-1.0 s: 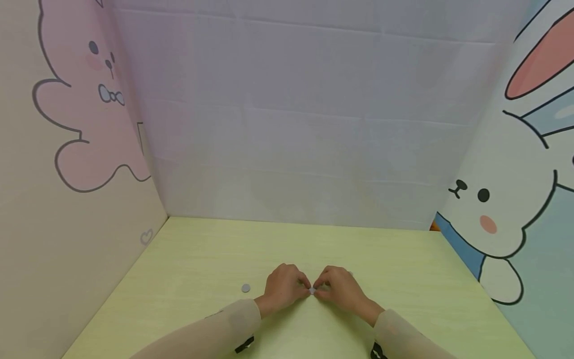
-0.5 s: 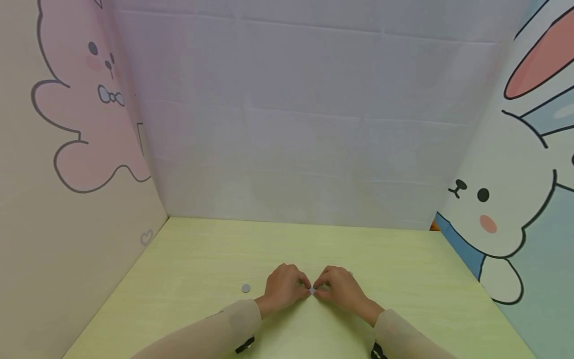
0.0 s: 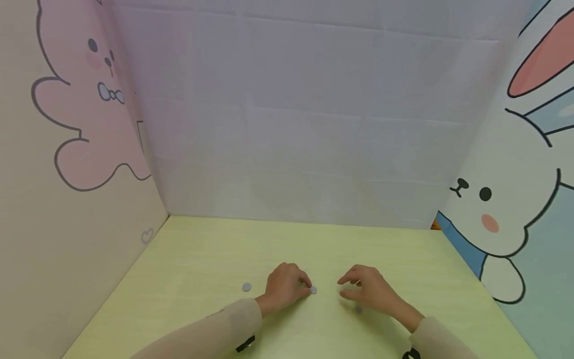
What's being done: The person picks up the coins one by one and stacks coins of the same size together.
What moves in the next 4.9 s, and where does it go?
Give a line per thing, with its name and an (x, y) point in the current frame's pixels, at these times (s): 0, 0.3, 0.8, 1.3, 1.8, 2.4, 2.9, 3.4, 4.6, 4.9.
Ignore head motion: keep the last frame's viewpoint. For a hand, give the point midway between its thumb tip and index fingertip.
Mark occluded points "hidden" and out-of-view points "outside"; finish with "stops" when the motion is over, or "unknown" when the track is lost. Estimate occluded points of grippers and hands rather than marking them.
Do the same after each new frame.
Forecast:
small silver coin: (359, 309) (359, 309) (357, 310) (356, 308) (329, 291) (314, 288) stops
right hand: (337, 290) (352, 304) (355, 310) (353, 309) (329, 292) (313, 288) (312, 289) (314, 290) (336, 268) (347, 267)

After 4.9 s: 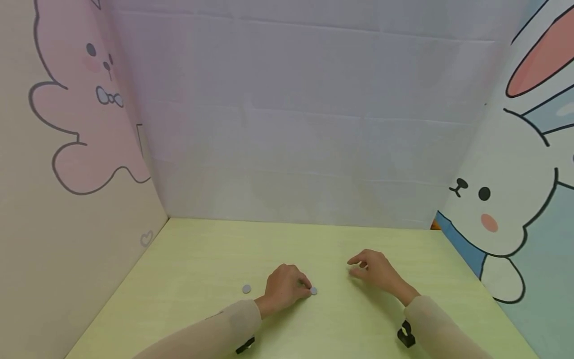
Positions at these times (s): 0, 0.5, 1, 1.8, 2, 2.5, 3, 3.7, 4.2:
small silver coin: hidden (350, 273) (350, 273) (321, 286) (316, 288) stops
right hand: (347, 268) (348, 273) (348, 275) (321, 286) (317, 288) (311, 290) stops

